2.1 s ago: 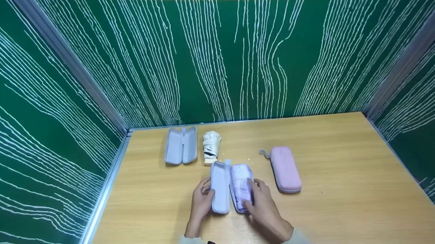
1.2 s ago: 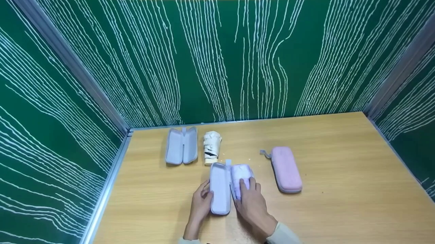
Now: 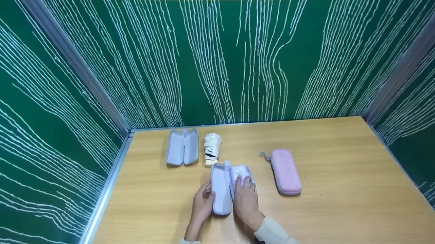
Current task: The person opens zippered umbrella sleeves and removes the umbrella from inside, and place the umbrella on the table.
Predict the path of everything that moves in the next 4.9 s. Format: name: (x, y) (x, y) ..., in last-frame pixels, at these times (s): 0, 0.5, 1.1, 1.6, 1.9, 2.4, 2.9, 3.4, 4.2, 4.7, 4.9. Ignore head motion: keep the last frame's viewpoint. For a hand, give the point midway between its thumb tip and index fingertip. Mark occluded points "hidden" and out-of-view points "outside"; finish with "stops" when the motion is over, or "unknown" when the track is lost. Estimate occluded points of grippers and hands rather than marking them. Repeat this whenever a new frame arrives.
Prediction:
open lavender umbrella case: (229, 190) (229, 190) (220, 191) (198, 188) (188, 188) (181, 192) (173, 191) (169, 190) stops
folded purple umbrella: (243, 186) (243, 185) (237, 181) (236, 177) (229, 184) (224, 188) (219, 189) (213, 190) (209, 190) stops
left hand: (220, 185) (219, 185) (208, 186) (186, 186) (177, 186) (170, 188) (163, 187) (159, 185) (156, 185) (182, 183) (206, 183)
right hand: (249, 180) (249, 184) (248, 179) (246, 177) (240, 183) (234, 189) (225, 192) (218, 190) (213, 190) (229, 194) (239, 193)

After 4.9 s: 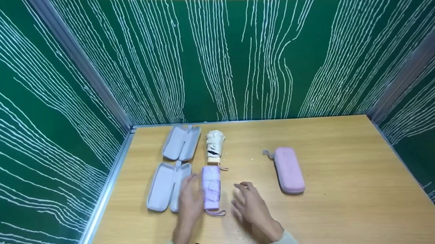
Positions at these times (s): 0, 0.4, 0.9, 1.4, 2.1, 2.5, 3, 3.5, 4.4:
left hand: (209, 180) (245, 183) (262, 186) (281, 187) (289, 184) (299, 181) (306, 180) (312, 183) (303, 184)
right hand: (242, 191) (260, 187) (274, 185) (290, 182) (306, 178) (310, 175) (315, 172) (317, 170) (315, 165)

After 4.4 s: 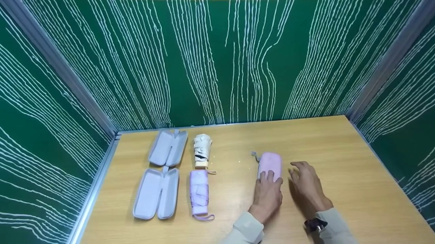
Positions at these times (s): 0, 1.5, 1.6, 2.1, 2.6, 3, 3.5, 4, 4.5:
pink zippered umbrella case: (269, 176) (265, 178) (266, 179) (265, 180) (265, 181) (265, 183) (265, 184) stops
left hand: (288, 184) (281, 185) (280, 186) (279, 186) (277, 192) (276, 193) (275, 194) (273, 196) (271, 198)
right hand: (299, 165) (295, 161) (294, 161) (289, 160) (285, 159) (282, 161) (280, 164) (280, 167) (280, 168)

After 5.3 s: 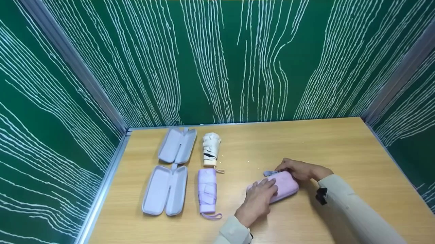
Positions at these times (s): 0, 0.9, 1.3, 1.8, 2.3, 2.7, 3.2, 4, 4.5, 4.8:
right hand: (286, 171) (290, 170) (289, 171) (289, 169) (291, 169) (296, 169) (300, 170) (308, 177) stops

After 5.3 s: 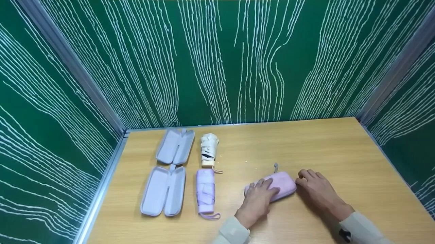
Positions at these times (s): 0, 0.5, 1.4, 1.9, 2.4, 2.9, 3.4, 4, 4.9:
right hand: (308, 181) (308, 185) (304, 190) (302, 191) (303, 190) (299, 191) (295, 190) stops

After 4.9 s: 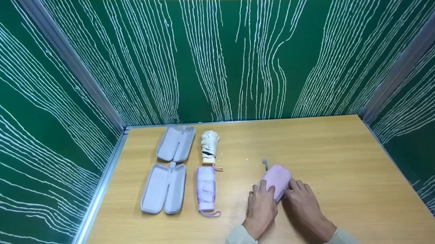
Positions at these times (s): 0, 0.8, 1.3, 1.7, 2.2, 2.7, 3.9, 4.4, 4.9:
left hand: (283, 192) (285, 193) (283, 197) (286, 196) (288, 193) (289, 191) (290, 191) (292, 192) (295, 190)
right hand: (296, 190) (296, 191) (296, 192) (296, 194) (296, 197) (297, 199) (301, 199) (304, 199) (305, 199)

